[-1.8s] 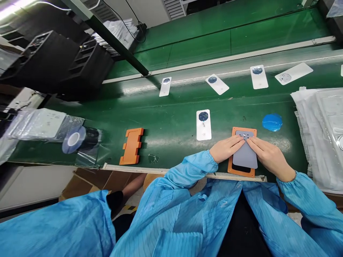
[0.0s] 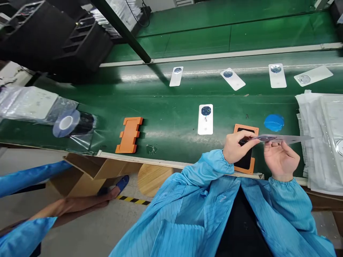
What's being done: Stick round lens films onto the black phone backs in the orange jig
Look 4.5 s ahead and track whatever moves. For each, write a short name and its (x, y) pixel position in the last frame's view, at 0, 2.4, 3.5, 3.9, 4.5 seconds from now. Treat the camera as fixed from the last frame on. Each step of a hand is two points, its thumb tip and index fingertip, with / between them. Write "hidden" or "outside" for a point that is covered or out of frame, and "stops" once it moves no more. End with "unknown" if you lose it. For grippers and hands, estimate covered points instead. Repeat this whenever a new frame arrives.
white phone back cover with grey inner side: (279, 138) (273, 75) stops
white phone back cover with grey inner side: (277, 76) (288, 65) (230, 106) (223, 102) (223, 101)
round silver lens film: hidden hidden outside (250, 137) (244, 136)
round blue protective film: (275, 69) (281, 56) (231, 119) (229, 114) (233, 111)
left hand: (261, 141)/(258, 139) (247, 106)/(248, 105) (236, 111)/(235, 111) (223, 104)/(227, 103) (230, 107)/(229, 106)
right hand: (282, 142)/(273, 134) (284, 60)/(294, 66) outside (253, 136)/(258, 142) (245, 136)/(250, 133)

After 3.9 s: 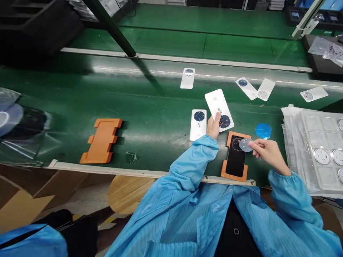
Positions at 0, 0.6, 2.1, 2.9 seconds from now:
white phone back cover with grey inner side: (219, 110) (221, 109) (229, 115) (243, 155)
round silver lens film: (245, 145) (238, 144) (239, 144) hidden
round blue protective film: (225, 121) (230, 119) (264, 127) (266, 131)
left hand: (219, 112)/(221, 110) (226, 115)/(224, 114) (224, 115)/(224, 112) (229, 154)/(238, 149)
right hand: (248, 144)/(251, 149) (238, 143)/(243, 141) (269, 129)/(269, 133) (250, 155)/(242, 148)

